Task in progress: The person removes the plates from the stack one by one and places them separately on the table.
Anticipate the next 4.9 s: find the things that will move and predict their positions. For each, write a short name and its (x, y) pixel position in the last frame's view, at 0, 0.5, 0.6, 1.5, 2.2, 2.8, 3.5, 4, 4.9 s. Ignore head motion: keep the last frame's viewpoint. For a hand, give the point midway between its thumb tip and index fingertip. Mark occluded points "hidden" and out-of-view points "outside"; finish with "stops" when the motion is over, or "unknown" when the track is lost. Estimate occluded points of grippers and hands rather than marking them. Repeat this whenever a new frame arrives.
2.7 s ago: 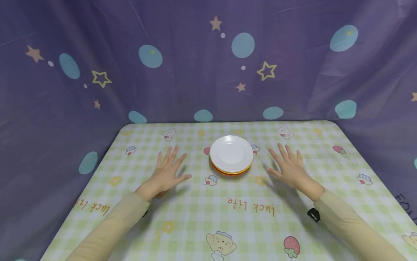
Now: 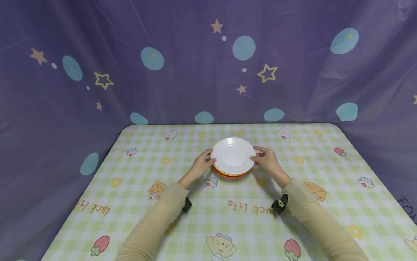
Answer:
white plate: (234, 155) (238, 156) (239, 155) (254, 151) (271, 153) (280, 157) (284, 162) stops
right hand: (247, 152) (252, 151) (253, 151) (270, 148) (286, 150) (295, 154) (298, 160) (299, 161) (294, 155)

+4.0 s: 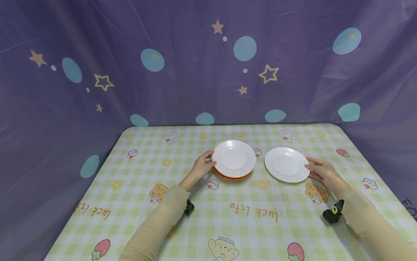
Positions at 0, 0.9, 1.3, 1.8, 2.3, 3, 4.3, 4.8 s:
right hand: (301, 162) (296, 156) (278, 155) (264, 154) (255, 153) (251, 154) (249, 157) (250, 157)

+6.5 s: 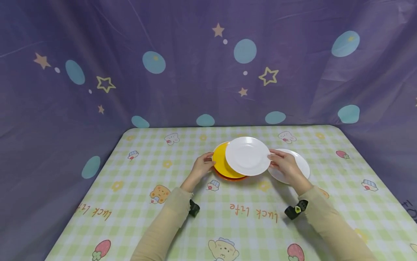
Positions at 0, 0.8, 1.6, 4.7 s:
white plate: (248, 156) (267, 156) (292, 160) hidden
right hand: (264, 153) (282, 154) (307, 158) unknown

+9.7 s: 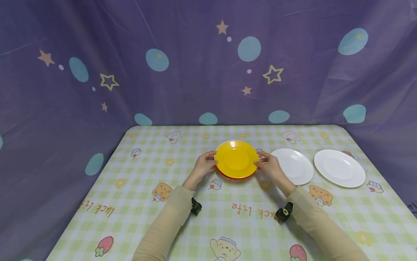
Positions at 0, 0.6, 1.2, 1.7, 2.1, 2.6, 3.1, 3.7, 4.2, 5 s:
yellow plate: (237, 159) (239, 159) (241, 160) (243, 161) (246, 162) (253, 165) (259, 170) (270, 179) (277, 190) (291, 205)
right hand: (252, 157) (253, 158) (256, 157) (259, 157) (262, 159) (269, 161) (275, 164) (285, 172) (290, 180) (307, 194)

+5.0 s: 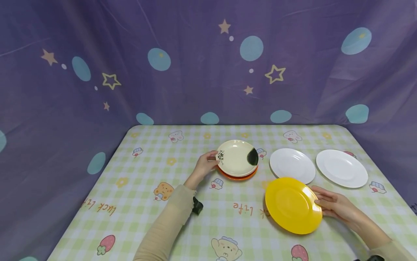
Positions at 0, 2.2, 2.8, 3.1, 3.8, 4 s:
yellow plate: (293, 205) hidden (307, 214) stops

